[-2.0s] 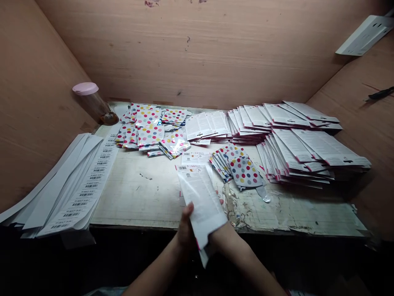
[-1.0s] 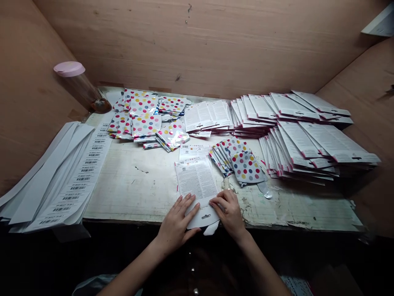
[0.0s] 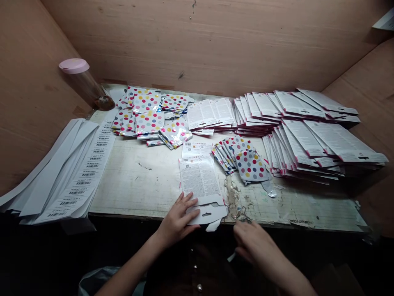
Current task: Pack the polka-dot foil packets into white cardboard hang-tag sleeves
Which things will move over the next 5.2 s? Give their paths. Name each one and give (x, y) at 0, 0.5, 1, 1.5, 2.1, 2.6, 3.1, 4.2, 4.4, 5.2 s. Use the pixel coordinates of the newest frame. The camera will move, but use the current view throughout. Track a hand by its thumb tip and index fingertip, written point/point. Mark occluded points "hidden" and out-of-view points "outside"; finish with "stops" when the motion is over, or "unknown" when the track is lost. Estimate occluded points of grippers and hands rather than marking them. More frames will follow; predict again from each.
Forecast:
white hang-tag sleeve: (201, 190) (200, 184) (207, 153) (226, 109) stops
white hang-tag sleeve: (197, 150) (197, 150) (197, 150) (197, 150) (199, 172) (170, 167) (138, 234) (170, 190) (176, 186) (184, 196)
polka-dot foil packet: (252, 165) (252, 165) (252, 165) (247, 160) (246, 185) (203, 201) (195, 235) (221, 212) (213, 218) (219, 221)
left hand: (198, 224)/(202, 209) (191, 200)/(181, 194) (178, 195)/(173, 186) (180, 198)/(179, 189) (194, 172)/(186, 168) (177, 196)/(172, 185) (148, 202)/(169, 177) (157, 199)/(189, 175) (164, 197)/(191, 178) (165, 203)/(199, 190)
right hand: (231, 240)/(231, 240) (210, 204)/(205, 200) (223, 167)/(212, 151) (235, 170)/(248, 153) (250, 192)/(247, 178) (217, 198)/(210, 194) (205, 216)/(195, 218) (208, 232)/(191, 210) (187, 226)/(175, 201) (180, 232)/(174, 199)

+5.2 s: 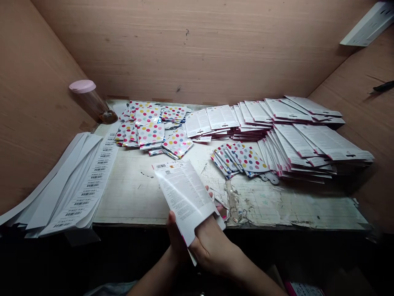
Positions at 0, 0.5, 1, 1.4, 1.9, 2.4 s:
white hang-tag sleeve: (186, 200) (192, 189) (192, 187) (191, 186) (194, 188) (192, 180)
left hand: (168, 208)/(201, 194) (189, 195)/(181, 178) (201, 225)/(197, 198) (200, 221)/(196, 198) (198, 223)/(196, 201) (186, 199)/(177, 194)
right hand: (184, 235)/(177, 202) (216, 220)/(209, 202) (207, 193)/(206, 194) (205, 190)/(206, 193) (212, 237)/(210, 232) (205, 199)/(201, 196)

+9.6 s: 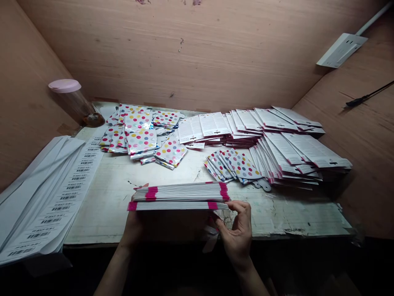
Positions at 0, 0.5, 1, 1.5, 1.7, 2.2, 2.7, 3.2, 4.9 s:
stack of flat white sleeves: (175, 207) (178, 214) (179, 212) (191, 228) (196, 233) (218, 252) (201, 236) (203, 248) (69, 189)
left hand: (150, 201)/(146, 187) (161, 216)/(136, 196) (155, 216)/(148, 203) (168, 224)/(163, 210) (174, 235)/(167, 219) (211, 266)/(196, 241) (190, 254)/(176, 225) (192, 260)/(178, 232) (58, 159)/(36, 158)
right hand: (220, 215)/(226, 206) (213, 218)/(210, 213) (212, 206)/(208, 200) unknown

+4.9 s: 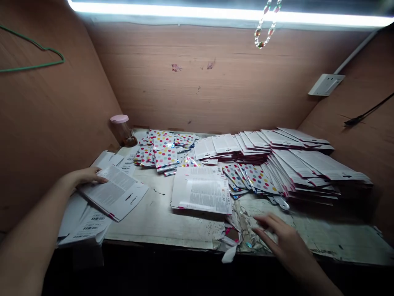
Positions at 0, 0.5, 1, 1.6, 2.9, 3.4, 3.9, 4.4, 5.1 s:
stack of flat white sleeves: (201, 191) (200, 196) (200, 198) (235, 218) (209, 221) (207, 220) (212, 224) (225, 247) (239, 258)
left hand: (116, 166)/(105, 164) (193, 214)/(196, 208) (201, 213)/(199, 198) (208, 232)/(197, 222) (193, 228)/(189, 216) (192, 225)/(190, 214) (193, 228)/(188, 215) (210, 238)/(197, 218) (223, 250)/(208, 225)
right hand: (253, 230)/(249, 222) (199, 195)/(197, 172) (200, 194)/(195, 174) (251, 227)/(253, 206) (252, 226)/(261, 215) (254, 221)/(251, 214) (246, 222)/(247, 214) (271, 246)/(261, 242) (291, 268)/(276, 257)

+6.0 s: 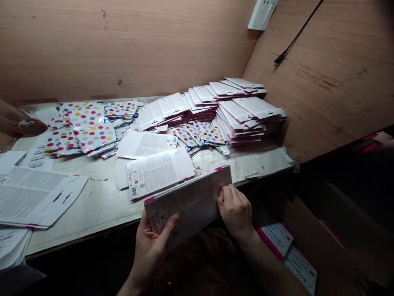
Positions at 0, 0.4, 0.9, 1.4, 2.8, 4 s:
stack of flat white sleeves: (190, 206) (192, 203) (190, 213) (189, 217) (206, 221) (196, 218)
left hand: (176, 213)/(163, 198) (173, 206)/(163, 194) (180, 212)/(165, 196) (175, 217)/(161, 198) (180, 214)/(175, 205) (173, 212)/(164, 201)
right hand: (224, 191)/(221, 198) (241, 200)/(241, 205) (246, 196)/(239, 190) (235, 215)/(228, 206) (237, 224)/(233, 212) (242, 208)/(232, 212)

